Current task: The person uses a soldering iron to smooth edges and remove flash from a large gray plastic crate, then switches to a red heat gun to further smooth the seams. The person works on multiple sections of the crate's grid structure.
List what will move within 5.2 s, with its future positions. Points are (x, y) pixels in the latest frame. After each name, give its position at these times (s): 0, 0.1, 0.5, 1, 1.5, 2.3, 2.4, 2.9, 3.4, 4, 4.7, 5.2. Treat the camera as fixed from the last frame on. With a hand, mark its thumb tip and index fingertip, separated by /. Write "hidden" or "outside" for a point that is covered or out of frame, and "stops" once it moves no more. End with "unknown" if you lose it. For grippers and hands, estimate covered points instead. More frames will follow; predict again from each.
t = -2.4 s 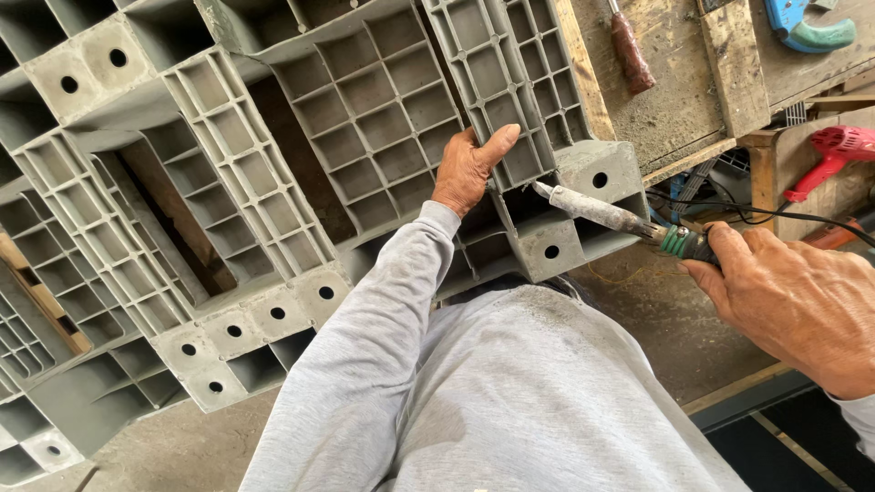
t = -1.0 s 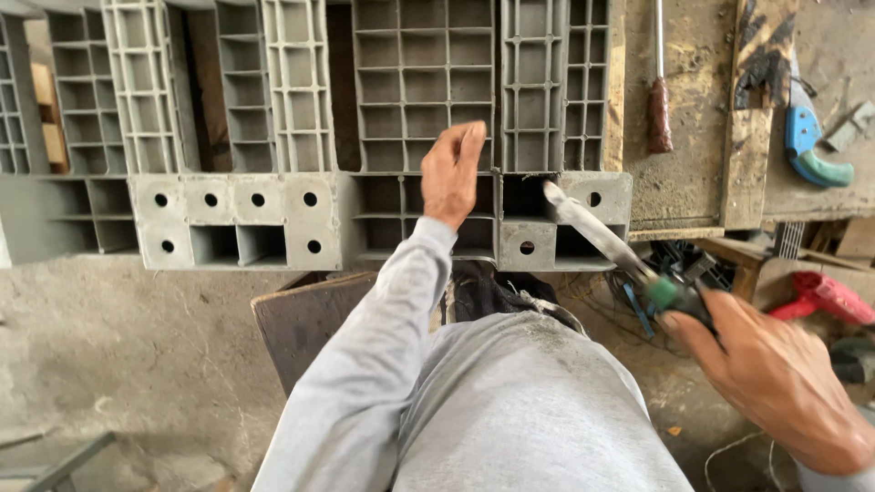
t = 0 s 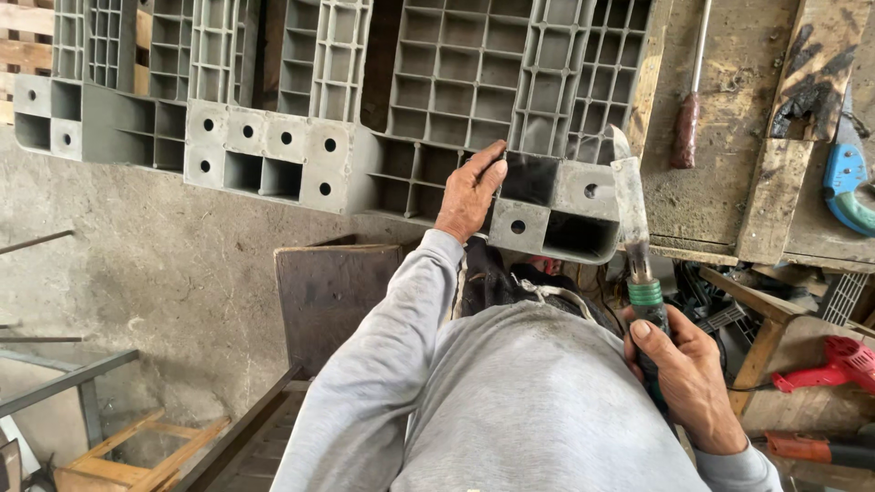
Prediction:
soldering iron with green and black handle: (641, 271) (644, 273) (668, 278) (619, 220) (501, 173) (457, 181) (439, 182) (429, 206) (438, 199) (432, 188) stops
left hand: (506, 165)/(506, 145) (500, 176)/(502, 154) (495, 182)/(487, 168) (464, 167)/(467, 181) (455, 189)/(482, 208) (445, 220)/(451, 222) (427, 223)/(434, 223) (411, 216)/(426, 249) (418, 204)/(441, 234) (411, 188)/(430, 222) stops
right hand: (641, 323)/(629, 316) (640, 324)/(627, 315) (658, 331)/(657, 318) (623, 269)/(614, 265) (477, 223)/(489, 218) (438, 287)/(453, 246) (528, 212)/(532, 211) (623, 133)/(627, 129) (617, 128)/(623, 128) (602, 131)/(608, 138) (615, 133)/(619, 158) (589, 144)/(613, 157)

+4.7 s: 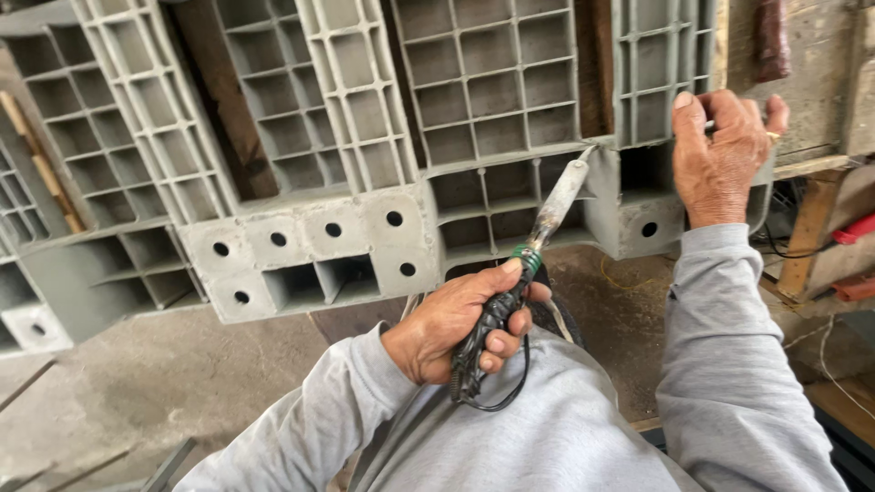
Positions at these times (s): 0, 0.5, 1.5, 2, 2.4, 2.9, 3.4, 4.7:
soldering iron with green and black handle: (530, 251) (524, 253) (520, 251) (520, 252) (520, 248) (514, 237) (518, 235) (526, 248)
left hand: (511, 261)/(542, 299) (507, 260)/(537, 297) (491, 257)/(530, 296) (490, 259)/(530, 297) (491, 254)/(532, 297) (488, 245)/(514, 289) (488, 237)/(510, 289) (500, 253)/(526, 302)
right hand: (690, 104)/(689, 128) (658, 122)/(681, 127) (662, 119)/(682, 134) (662, 121)/(681, 134) (661, 119)/(679, 133) (663, 121)/(675, 143) (671, 134)/(677, 160) (674, 130)/(676, 154)

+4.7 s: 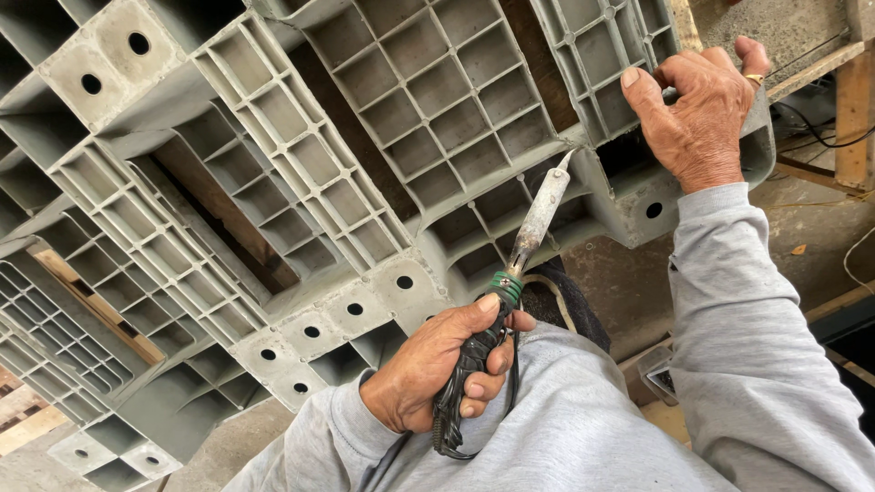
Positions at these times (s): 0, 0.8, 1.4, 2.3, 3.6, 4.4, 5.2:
soldering iron with green and black handle: (511, 276) (515, 278) (517, 278) (519, 280) (520, 284) stops
left hand: (485, 291)/(528, 328) (491, 290)/(534, 333) (490, 291)/(534, 334) (492, 293)/(533, 337) (494, 300)/(539, 340) (497, 299)/(541, 342) (501, 305)/(548, 344)
right hand: (643, 87)/(657, 107) (644, 91)/(658, 108) (640, 90)/(653, 111) (637, 89)/(652, 110) (641, 87)/(656, 105) (643, 88)/(658, 107) (624, 80)/(645, 107)

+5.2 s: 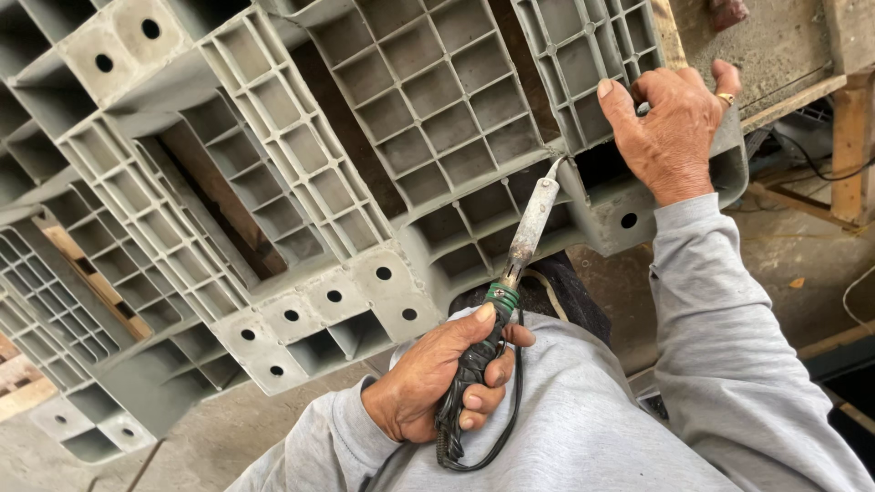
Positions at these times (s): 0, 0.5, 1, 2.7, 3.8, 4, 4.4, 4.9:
soldering iron with green and black handle: (507, 284) (524, 304) (525, 336) (848, 85) (734, 77) (739, 76) (740, 68) (727, 56)
left hand: (481, 301)/(525, 342) (509, 324)/(554, 352) (553, 378)/(561, 355) unknown
right hand: (615, 95)/(634, 122) (593, 91)/(618, 116) (642, 245)/(632, 240) outside (805, 32)/(750, 60) (804, 34)/(753, 61) (815, 23)/(753, 57) (794, 16)/(736, 47)

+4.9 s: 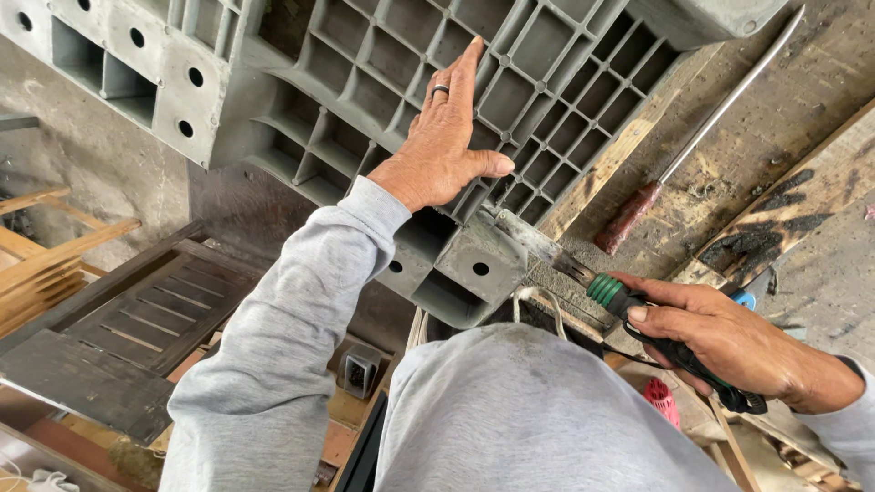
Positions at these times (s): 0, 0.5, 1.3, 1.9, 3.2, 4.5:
soldering iron with green and black handle: (591, 280) (589, 287) (581, 286) (581, 300) (573, 299) (573, 306)
left hand: (511, 173)/(476, 40) (503, 170)/(460, 54) (499, 176)/(463, 58) stops
right hand: (631, 312)/(608, 283) (625, 314)/(611, 293) (617, 311)/(602, 291) (626, 329)/(605, 311) (615, 324)/(590, 309) (613, 330)/(593, 317)

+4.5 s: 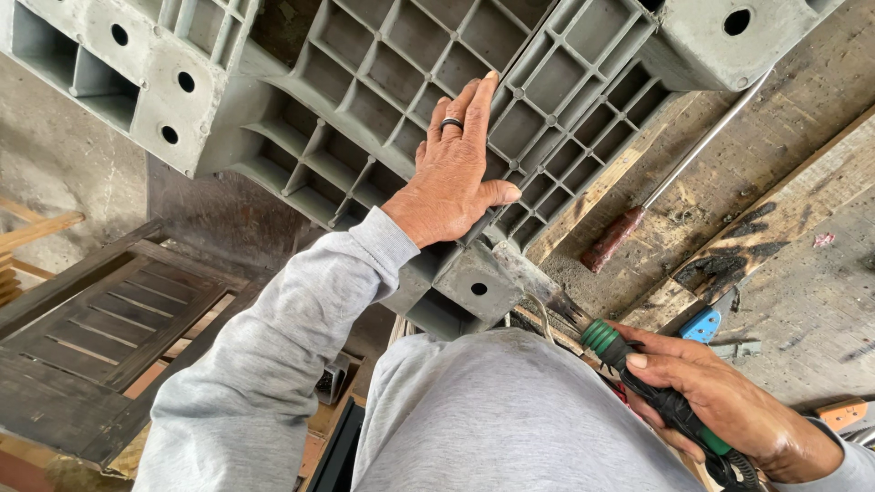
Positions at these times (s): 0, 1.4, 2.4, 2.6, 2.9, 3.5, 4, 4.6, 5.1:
left hand: (516, 197)/(494, 76) (516, 192)/(493, 70) (515, 194)/(485, 72) (514, 193)/(482, 72) (514, 192)/(480, 72) (512, 194)/(481, 72) (514, 192)/(480, 68) (436, 275)/(425, 221) (442, 278)/(432, 222)

